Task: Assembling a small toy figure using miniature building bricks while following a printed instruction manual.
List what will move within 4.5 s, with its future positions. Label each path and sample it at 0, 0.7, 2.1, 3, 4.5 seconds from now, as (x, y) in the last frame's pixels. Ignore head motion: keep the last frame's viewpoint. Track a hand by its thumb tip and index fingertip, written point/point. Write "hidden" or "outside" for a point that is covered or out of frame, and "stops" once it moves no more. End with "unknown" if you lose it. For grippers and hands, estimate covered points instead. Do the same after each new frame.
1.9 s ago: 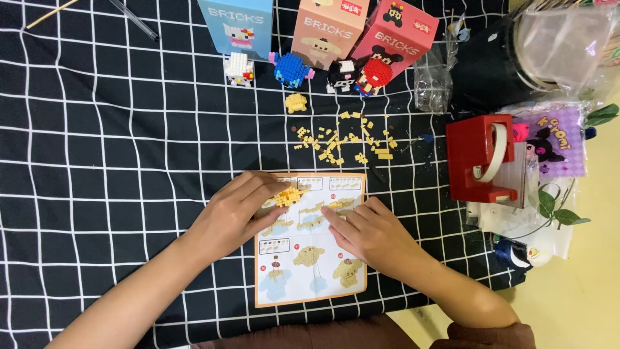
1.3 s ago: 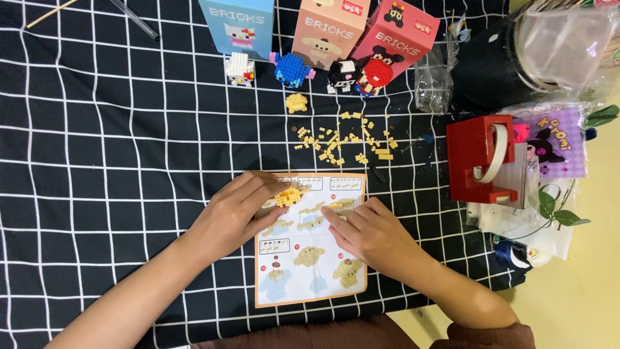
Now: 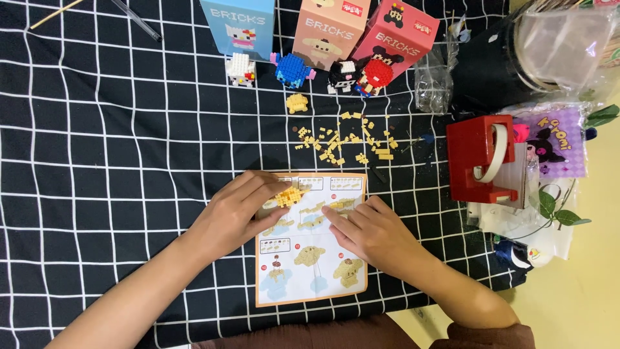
right hand: (334, 228)/(323, 213) (335, 226)/(323, 213) (335, 227)/(322, 213) (336, 212)/(330, 210) (297, 210)/(295, 213)

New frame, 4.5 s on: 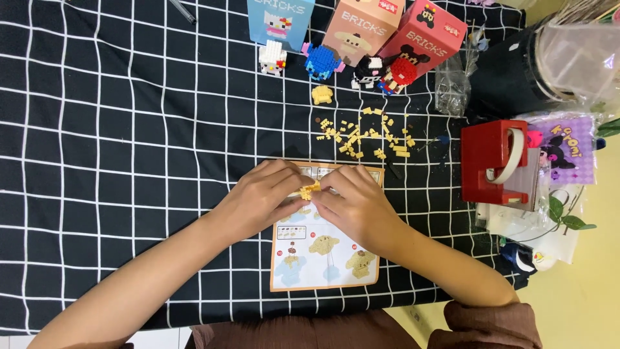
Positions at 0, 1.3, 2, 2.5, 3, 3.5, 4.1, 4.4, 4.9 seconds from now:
left hand: (307, 201)/(310, 187) (305, 198)/(307, 186) (309, 200)/(301, 197) (308, 200)/(302, 196) (309, 198)/(306, 195) (311, 198)/(307, 193) stops
right hand: (318, 197)/(316, 200) (316, 195)/(319, 198) (317, 196)/(308, 180) (317, 196)/(305, 178) (317, 195)/(303, 177) (317, 196)/(305, 177) (367, 207)/(364, 194) (358, 211)/(356, 200) (358, 210)/(358, 205)

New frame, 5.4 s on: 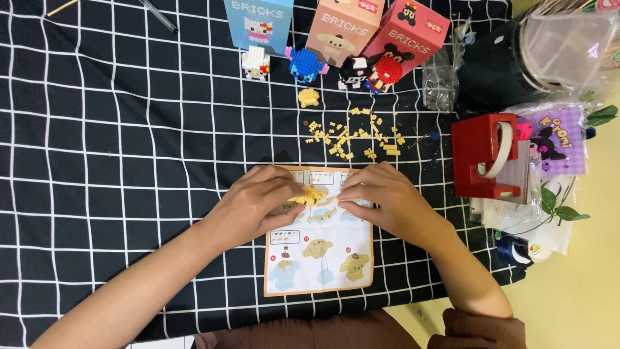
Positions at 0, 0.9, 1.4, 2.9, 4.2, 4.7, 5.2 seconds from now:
left hand: (302, 206)/(303, 196) (302, 208)/(304, 199) (304, 207)/(303, 200) (302, 213)/(303, 209) stops
right hand: (344, 205)/(339, 202) (322, 203)/(313, 199) (316, 206)/(314, 197) (320, 210)/(318, 211) (321, 212)/(326, 218) (329, 215)/(334, 221) (328, 216)/(327, 213)

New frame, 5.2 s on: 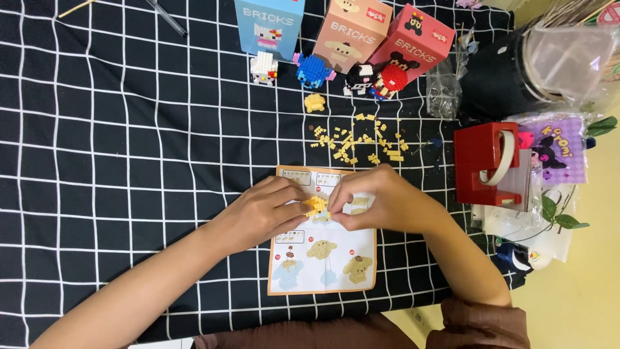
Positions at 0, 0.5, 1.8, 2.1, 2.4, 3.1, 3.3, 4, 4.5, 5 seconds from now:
small yellow brick: hidden (347, 212) hidden hidden hidden hidden hidden hidden hidden (344, 224)
right hand: (334, 221)/(333, 218) (349, 219)/(337, 209) (325, 213)/(324, 217) (327, 210)/(327, 213) (327, 209)/(326, 212) (326, 210)/(326, 215) (325, 211)/(326, 217) (326, 213)/(325, 213) (327, 213)/(325, 215) (340, 224)/(338, 230)

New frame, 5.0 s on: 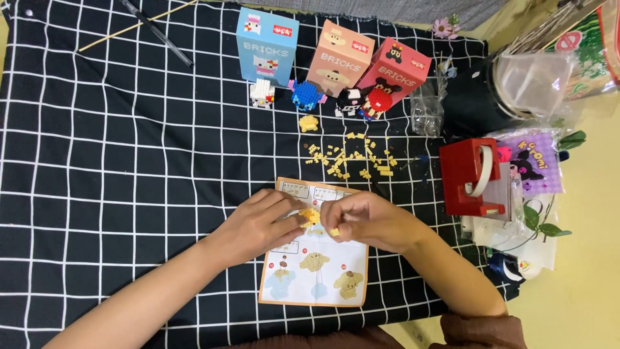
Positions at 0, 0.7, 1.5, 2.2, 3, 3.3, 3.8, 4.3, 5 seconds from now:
left hand: (303, 230)/(300, 224) (327, 253)/(337, 246) (323, 233)/(327, 220) (305, 222)/(308, 209) (305, 224)/(307, 214) (305, 224)/(305, 214) stops
right hand: (331, 231)/(330, 238) (335, 242)/(335, 247) (347, 216)/(340, 218) (339, 223)/(334, 223) (339, 222)/(334, 220) (338, 224)/(335, 221) (318, 223)/(317, 223) (316, 223)/(316, 225) (322, 226)/(314, 225)

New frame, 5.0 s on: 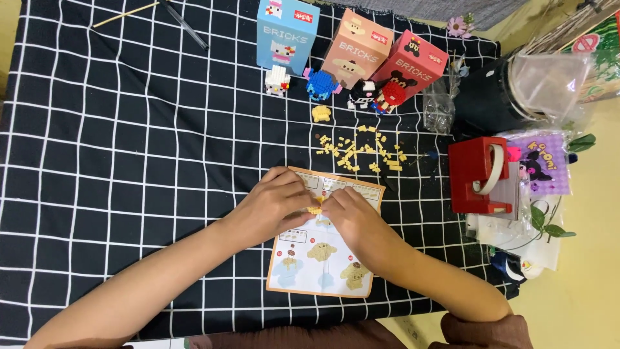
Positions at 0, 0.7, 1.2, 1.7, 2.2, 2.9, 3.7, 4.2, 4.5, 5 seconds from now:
partly built yellow brick figure: (316, 207) (317, 204) (320, 212) (327, 221) (325, 225) (337, 243) (328, 238) stops
left hand: (314, 214)/(312, 207) (313, 214)/(314, 207) (319, 222)/(319, 210) (327, 231)/(331, 219) (326, 235)/(329, 221) (333, 248)/(338, 238) (332, 247)/(335, 229) (334, 251)/(339, 229) (334, 250)/(339, 230) (330, 252)/(335, 234)
right hand: (331, 216)/(323, 216) (327, 219)/(321, 213) (330, 220)/(327, 210) (328, 226)/(327, 216) (328, 228)/(328, 221) (334, 246)/(336, 236) (331, 250)/(336, 229) (332, 251)/(333, 235) (333, 250)/(334, 233) (337, 247)/(339, 231)

